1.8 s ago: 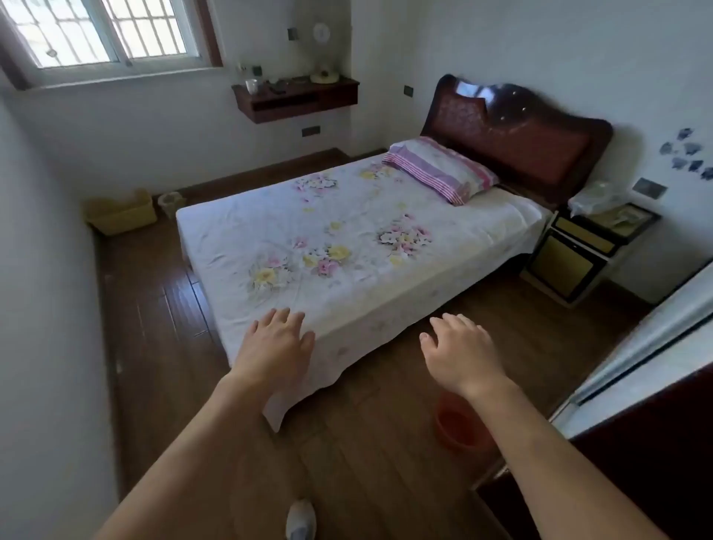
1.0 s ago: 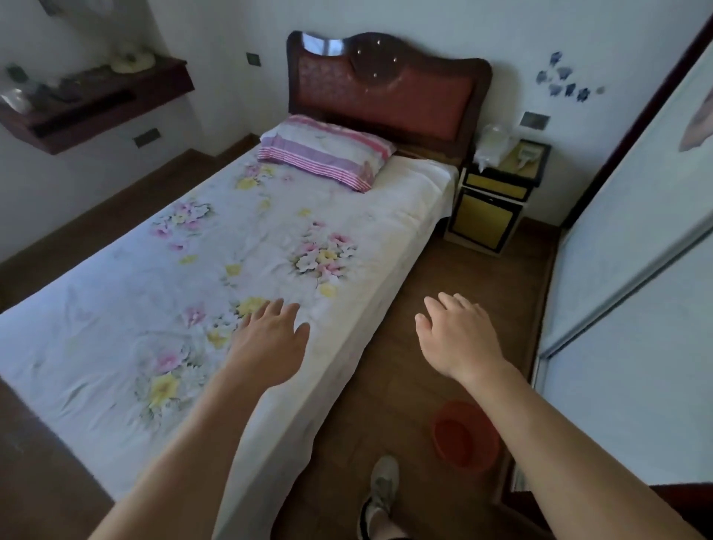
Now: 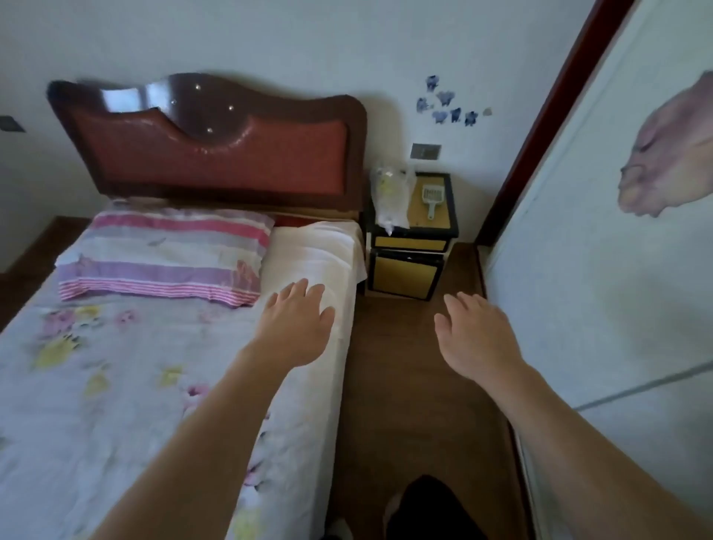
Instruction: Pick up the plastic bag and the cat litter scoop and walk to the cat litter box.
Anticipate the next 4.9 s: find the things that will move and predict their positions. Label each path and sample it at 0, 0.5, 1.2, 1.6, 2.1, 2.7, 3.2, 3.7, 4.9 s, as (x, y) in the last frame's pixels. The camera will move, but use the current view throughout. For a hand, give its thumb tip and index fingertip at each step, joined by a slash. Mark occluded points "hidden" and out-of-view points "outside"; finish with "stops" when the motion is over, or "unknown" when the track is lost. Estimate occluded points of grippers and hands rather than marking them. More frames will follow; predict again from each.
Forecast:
clear plastic bag with yellow smiley face: (392, 195) (392, 195) (392, 195) (391, 196) (390, 197) (382, 140) (321, 161) (221, 366) hidden
pale blue slotted litter scoop: (432, 198) (432, 198) (432, 198) (432, 198) (432, 198) (422, 135) (348, 135) (214, 282) hidden
left hand: (331, 305)/(323, 282) (382, 191)/(375, 183) (385, 165)/(377, 163) (392, 191)/(377, 192) (384, 195)/(382, 197) (377, 145)/(378, 145) (322, 174)/(325, 173) (231, 386)/(235, 379) unknown
right hand: (439, 312)/(446, 294) (458, 199)/(459, 198) (436, 174)/(440, 178) (433, 202)/(433, 208) (428, 205)/(427, 212) (425, 146)/(426, 148) (365, 144)/(367, 147) (258, 292)/(264, 295) unknown

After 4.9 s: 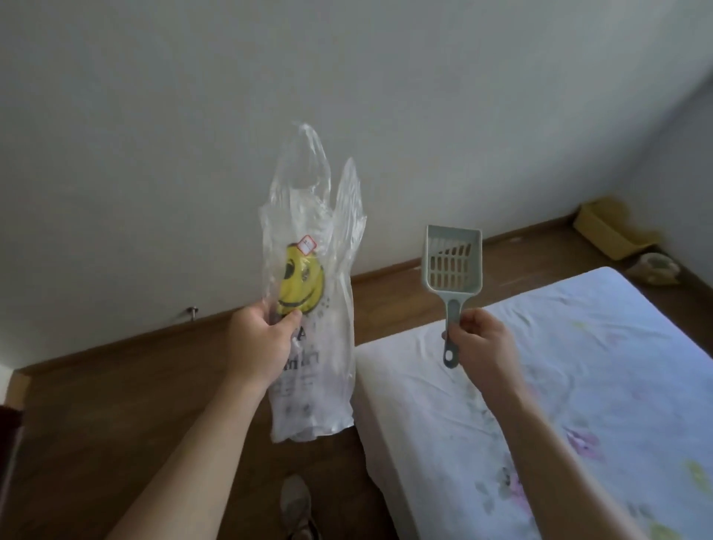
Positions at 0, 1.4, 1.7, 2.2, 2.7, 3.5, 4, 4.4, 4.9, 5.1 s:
clear plastic bag with yellow smiley face: (311, 298) (503, 90) (565, 91) (658, 81) outside (695, 138) (625, 197) (615, 214) stops
pale blue slotted litter scoop: (452, 281) (548, 128) (604, 125) (708, 104) outside outside (644, 213) (628, 235) (622, 243) (625, 236)
left hand: (297, 308)/(298, 313) (490, 101)/(490, 100) (549, 101)/(548, 101) (639, 90)/(639, 90) (702, 86)/(704, 85) (683, 143)/(687, 138) (617, 200)/(619, 198) (606, 216)/(610, 213) stops
right hand: (454, 327)/(446, 324) (531, 144)/(529, 139) (589, 137)/(583, 136) (691, 115)/(687, 115) outside outside (640, 219)/(638, 220) (623, 241)/(621, 241) (615, 248)/(615, 249) (620, 239)/(619, 241)

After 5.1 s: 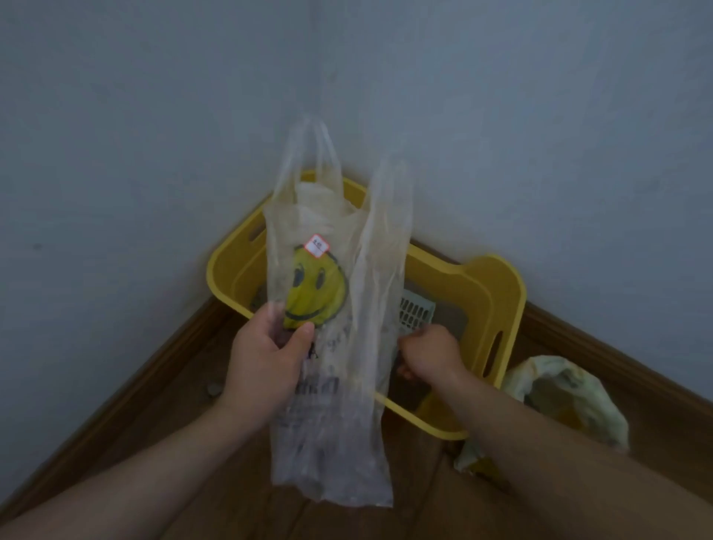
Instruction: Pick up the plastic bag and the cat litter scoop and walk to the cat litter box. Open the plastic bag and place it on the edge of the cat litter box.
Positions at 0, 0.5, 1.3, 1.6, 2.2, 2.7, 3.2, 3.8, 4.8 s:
clear plastic bag with yellow smiley face: (333, 325) (292, 334) (127, 406) (150, 424) (18, 519) (110, 433) (140, 419) (140, 420) (125, 444)
pale blue slotted litter scoop: (413, 317) (348, 384) stops
left hand: (312, 325)/(316, 315) (271, 359)/(274, 334) outside (90, 400)/(93, 350) (58, 393)/(23, 434) (81, 394)/(97, 385) (158, 487)/(171, 378) (69, 487)/(98, 386) outside/(62, 418)
right hand: (402, 336)/(404, 341) (352, 240)/(361, 271) (211, 325)/(201, 340) (229, 353)/(223, 362) outside (137, 369)/(129, 370) (214, 434)/(161, 369) (204, 410)/(175, 314) (209, 425)/(209, 380)

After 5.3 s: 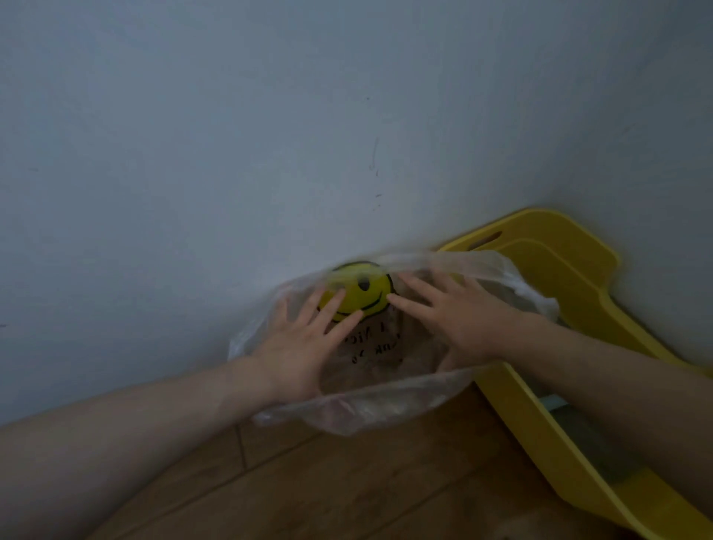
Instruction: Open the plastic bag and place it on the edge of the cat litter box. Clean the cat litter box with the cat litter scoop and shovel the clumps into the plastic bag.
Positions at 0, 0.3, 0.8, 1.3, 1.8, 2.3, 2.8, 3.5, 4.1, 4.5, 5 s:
clear plastic bag with yellow smiley face: (377, 345) (374, 351) (360, 377) (352, 382) (387, 384) (385, 381) (401, 375) (384, 370) (370, 381) (375, 366) (389, 344)
pale blue slotted litter scoop: (554, 402) (554, 402) (554, 402) (554, 402) (554, 402) (554, 402) (621, 371) (592, 347) (592, 396) (579, 382) (520, 316)
left hand: (345, 398)/(360, 303) (322, 435)/(345, 315) (359, 304)/(414, 286) (339, 326)/(383, 263) (395, 344)/(424, 266) (404, 338)/(427, 263) (443, 340)/(440, 267) (406, 329)/(430, 262) (391, 337)/(410, 261) (393, 311)/(406, 243) (404, 314)/(407, 249)
right hand: (430, 370)/(387, 290) (439, 386)/(408, 321) (444, 402)/(395, 306) (467, 392)/(444, 268) (513, 389)/(509, 298) (535, 371)/(553, 378) (538, 388)/(557, 403) (560, 393)/(578, 381) (588, 415)/(591, 411) (582, 397)/(581, 402) (508, 350)/(508, 346)

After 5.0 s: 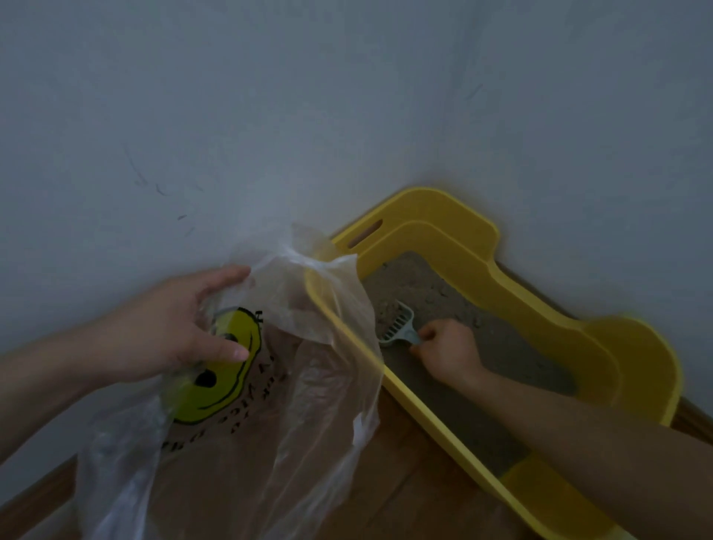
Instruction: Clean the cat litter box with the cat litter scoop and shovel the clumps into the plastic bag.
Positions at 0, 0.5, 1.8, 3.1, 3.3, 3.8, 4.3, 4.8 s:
clear plastic bag with yellow smiley face: (245, 406) (249, 415) (243, 444) (252, 486) (249, 491) (278, 472) (266, 473) (297, 432)
pale blue slotted litter scoop: (400, 327) (402, 328) (524, 518) hidden hidden hidden hidden hidden
left hand: (254, 365)/(262, 269) (246, 370)/(254, 272) (245, 368)/(245, 268) (260, 364)/(260, 282) (256, 372)/(257, 284) (252, 369)/(256, 290) (260, 371)/(275, 295) (307, 335)/(305, 262)
right hand: (415, 345)/(415, 339) (417, 344)/(417, 333) (484, 379)/(483, 367) (369, 435)/(366, 421) (387, 437)/(373, 438) (379, 421)/(368, 405) (392, 414)/(387, 376) (526, 352)/(529, 340)

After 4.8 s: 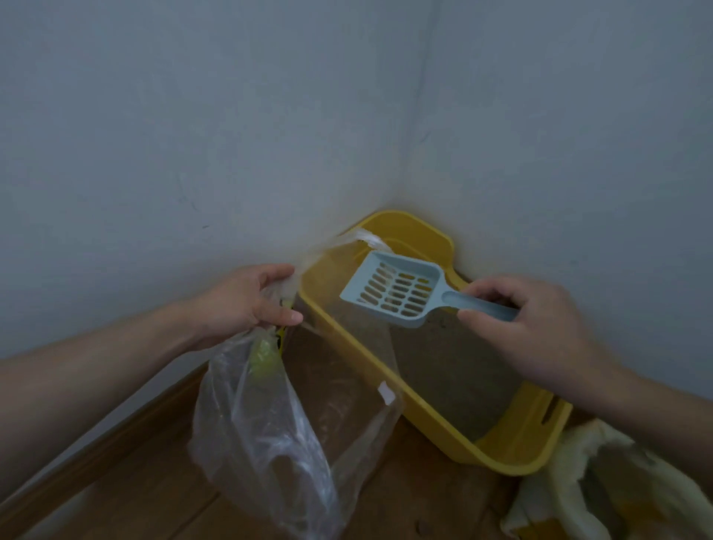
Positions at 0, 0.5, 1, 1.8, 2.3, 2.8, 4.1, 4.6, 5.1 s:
clear plastic bag with yellow smiley face: (292, 401) (315, 389) (321, 370) (336, 376) (321, 360) (322, 351) (320, 358) (314, 366) (310, 372)
pale blue slotted litter scoop: (412, 291) (462, 323) (440, 362) (481, 338) (431, 311) (402, 292) (403, 289) (407, 294) (412, 297)
left hand: (299, 319)/(296, 267) (350, 312)/(335, 267) (347, 295)/(333, 253) (373, 305)/(360, 255) (349, 294)/(332, 247) (326, 292)/(328, 252) (328, 291)/(314, 248) (327, 294)/(308, 243) (309, 292)/(299, 243)
right hand: (458, 312)/(457, 301) (493, 333)/(496, 332) (467, 367)/(468, 367) (505, 335)/(514, 338) (456, 318)/(458, 322) (419, 300)/(415, 300) (427, 303)/(425, 296) (432, 310)/(427, 302) (440, 311)/(435, 303)

